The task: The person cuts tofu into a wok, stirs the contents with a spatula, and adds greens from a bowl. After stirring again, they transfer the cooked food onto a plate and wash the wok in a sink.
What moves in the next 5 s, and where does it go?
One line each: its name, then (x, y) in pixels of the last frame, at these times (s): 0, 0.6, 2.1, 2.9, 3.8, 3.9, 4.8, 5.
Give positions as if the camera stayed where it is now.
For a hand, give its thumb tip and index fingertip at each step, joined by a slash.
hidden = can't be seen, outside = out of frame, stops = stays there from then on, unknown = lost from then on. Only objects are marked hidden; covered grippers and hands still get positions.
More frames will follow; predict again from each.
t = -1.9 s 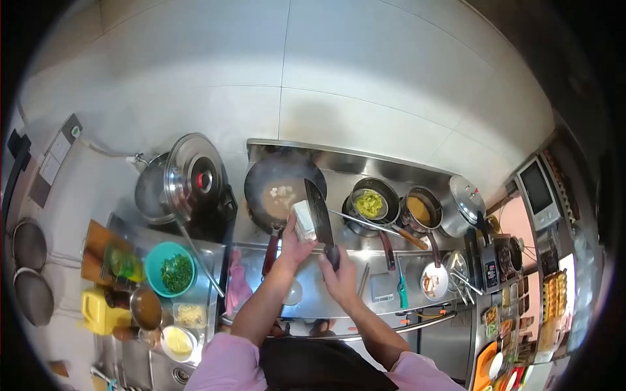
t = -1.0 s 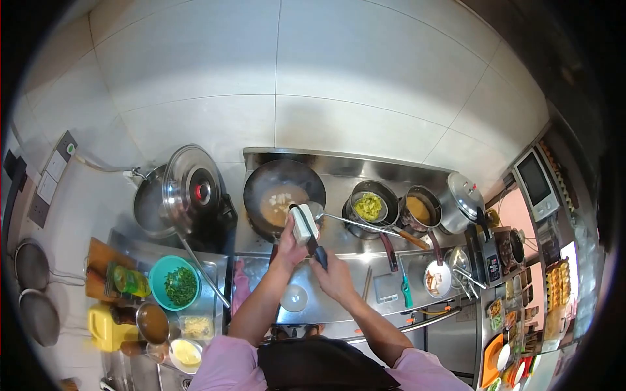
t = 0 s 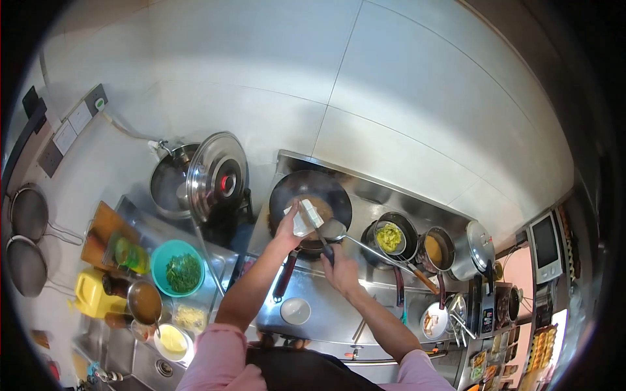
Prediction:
black-handled cleaver: (317, 229) (307, 223) (320, 216) (323, 212) (325, 216) (325, 213) (319, 213) (332, 206)
left hand: (293, 202)/(309, 204) (288, 203)/(306, 204) (292, 191)/(308, 204) (307, 198)/(314, 209) (310, 195)/(317, 206) (310, 194)/(317, 205) (300, 190)/(310, 204) (300, 184)/(304, 191)
right hand: (324, 256)/(331, 247) (316, 251)/(325, 243) (339, 236)/(342, 228) (338, 232)/(341, 227) (335, 234)/(339, 232) (337, 233)/(340, 230) (325, 235)/(331, 233) (332, 228)/(339, 225)

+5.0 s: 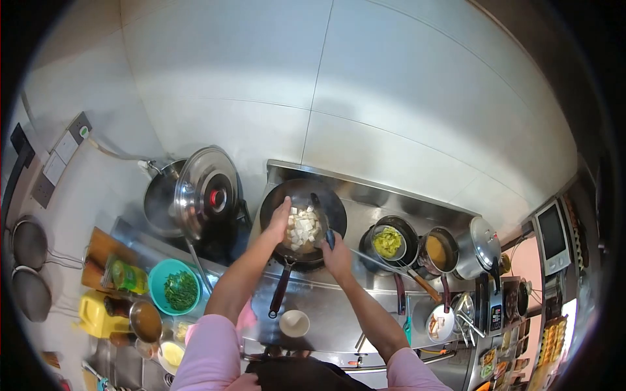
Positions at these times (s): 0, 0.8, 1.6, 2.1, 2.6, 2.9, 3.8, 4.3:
black-handled cleaver: (322, 217) (231, 303) outside outside outside outside (76, 297) hidden
left hand: (287, 197)/(293, 202) (161, 364)/(174, 356) outside outside (143, 385)/(145, 382) (132, 376)/(130, 372) outside/(120, 390) (116, 387)/(114, 387)
right hand: (322, 241)/(331, 237) (256, 317)/(249, 322) outside outside outside/(134, 390) outside (80, 294)/(81, 285) (104, 292)/(94, 281)

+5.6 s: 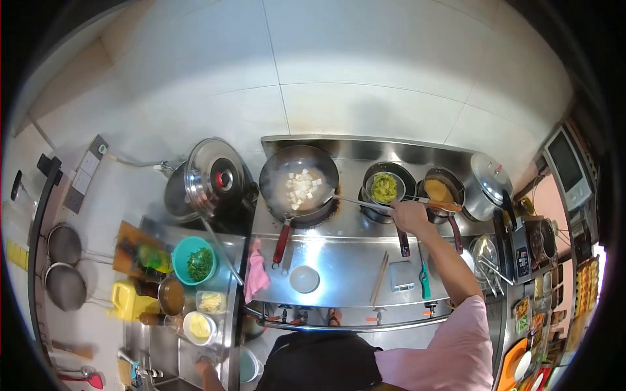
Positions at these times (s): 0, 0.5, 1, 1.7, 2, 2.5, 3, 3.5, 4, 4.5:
long metal spatula: (360, 202) (323, 202) (319, 198) (338, 182) (318, 171) (298, 179) (309, 201) (306, 200) (302, 200) (304, 206)
left hand: (205, 356)/(201, 357) (201, 352)/(196, 353) (189, 344)/(185, 342) (189, 349)/(184, 347) (191, 353)/(186, 353) (195, 357)/(189, 355) (272, 267)/(269, 263) (293, 251)/(289, 250) stops
right hand: (393, 214)/(396, 209) (341, 215)/(345, 215) (323, 207)/(322, 216) (356, 177)/(362, 177) (332, 159)/(335, 162) (313, 185)/(314, 184) (340, 198)/(341, 196) (318, 221)/(320, 220) (332, 209)/(332, 208) (327, 201)/(325, 199)

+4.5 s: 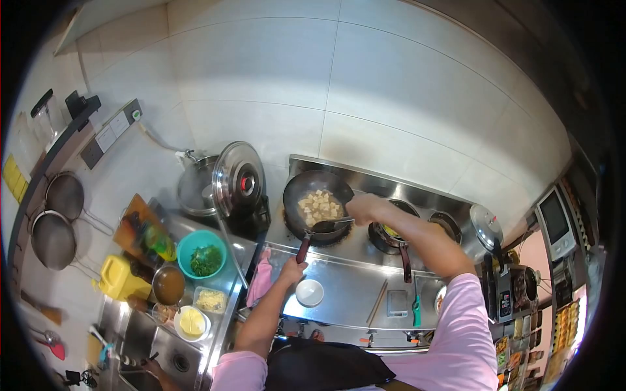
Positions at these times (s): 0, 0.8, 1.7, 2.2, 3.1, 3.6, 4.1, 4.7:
long metal spatula: (338, 221) (356, 199) (339, 200) (338, 213) (348, 223) (339, 230) (333, 234) (355, 230)
left hand: (306, 264)/(301, 263) (310, 265)/(304, 262) (304, 264)/(299, 264) (304, 263)/(301, 263) (273, 294)/(275, 293) (280, 302)/(281, 300) (282, 306)/(283, 303) (282, 310)/(282, 307)
right hand: (363, 219)/(360, 217) (368, 189)/(371, 191) (360, 206)/(363, 207) (363, 226)/(362, 223) (361, 244)/(358, 247) (356, 246)/(355, 251) (355, 252)/(353, 256) (377, 245)/(378, 243)

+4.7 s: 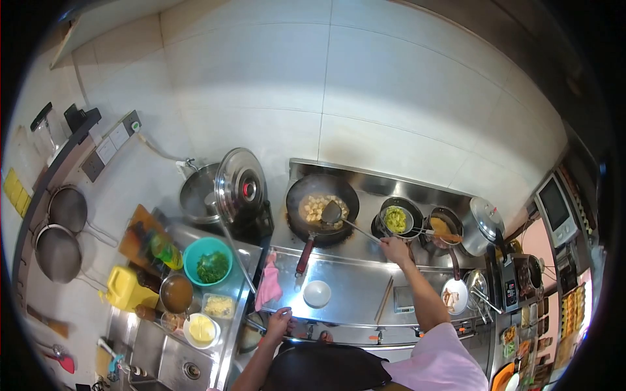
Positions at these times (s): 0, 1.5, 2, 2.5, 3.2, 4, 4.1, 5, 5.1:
long metal spatula: (358, 229) (353, 218) (345, 223) (339, 219) (345, 247) (340, 257) stops
left hand: (291, 312)/(291, 309) (298, 298)/(298, 294) (291, 308)/(291, 304) (299, 292)/(297, 287) (287, 327)/(285, 325) (281, 342)/(275, 338) (274, 345)/(269, 341) (272, 346)/(274, 348) (271, 347)/(274, 350)
right hand: (381, 242)/(382, 240) (371, 253)/(373, 247) (362, 261)/(364, 257) (354, 235)/(355, 232) (364, 283)/(366, 276) (361, 302)/(362, 292) (362, 300)/(363, 291) (316, 322)/(315, 318) (322, 316)/(325, 312)

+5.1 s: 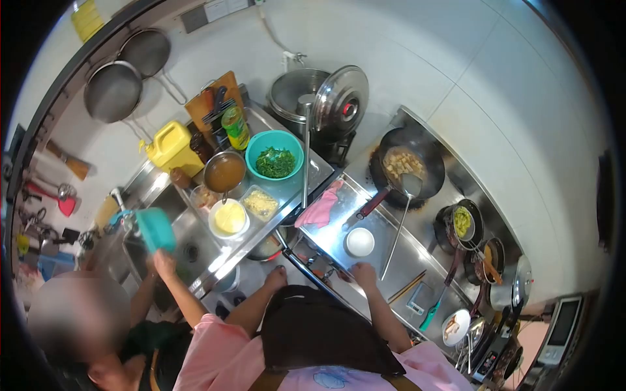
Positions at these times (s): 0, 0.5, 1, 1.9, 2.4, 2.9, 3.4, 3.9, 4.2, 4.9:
small white bowl: (360, 242) (362, 254) (406, 277) stops
pink cloth: (320, 207) (320, 207) (320, 203) (332, 199) (376, 228) (313, 230) (351, 244) (358, 221) (360, 248) (319, 217)
left hand: (285, 269)/(285, 274) (312, 263)/(312, 259) (337, 206)/(336, 190) (352, 198)/(348, 188) (381, 238)/(393, 231) (333, 230)/(341, 221) (361, 250)/(366, 236) (370, 221)/(371, 212) (367, 258)/(382, 254) (327, 262)/(327, 247)
right hand: (351, 267)/(355, 265) (371, 262)/(367, 266) (407, 287)/(402, 288) (424, 306)/(420, 306) (416, 299)/(412, 299) (418, 299)/(414, 297) (418, 296)/(415, 293) (424, 307)/(421, 306) (422, 294)/(419, 292) (385, 275)/(383, 271)

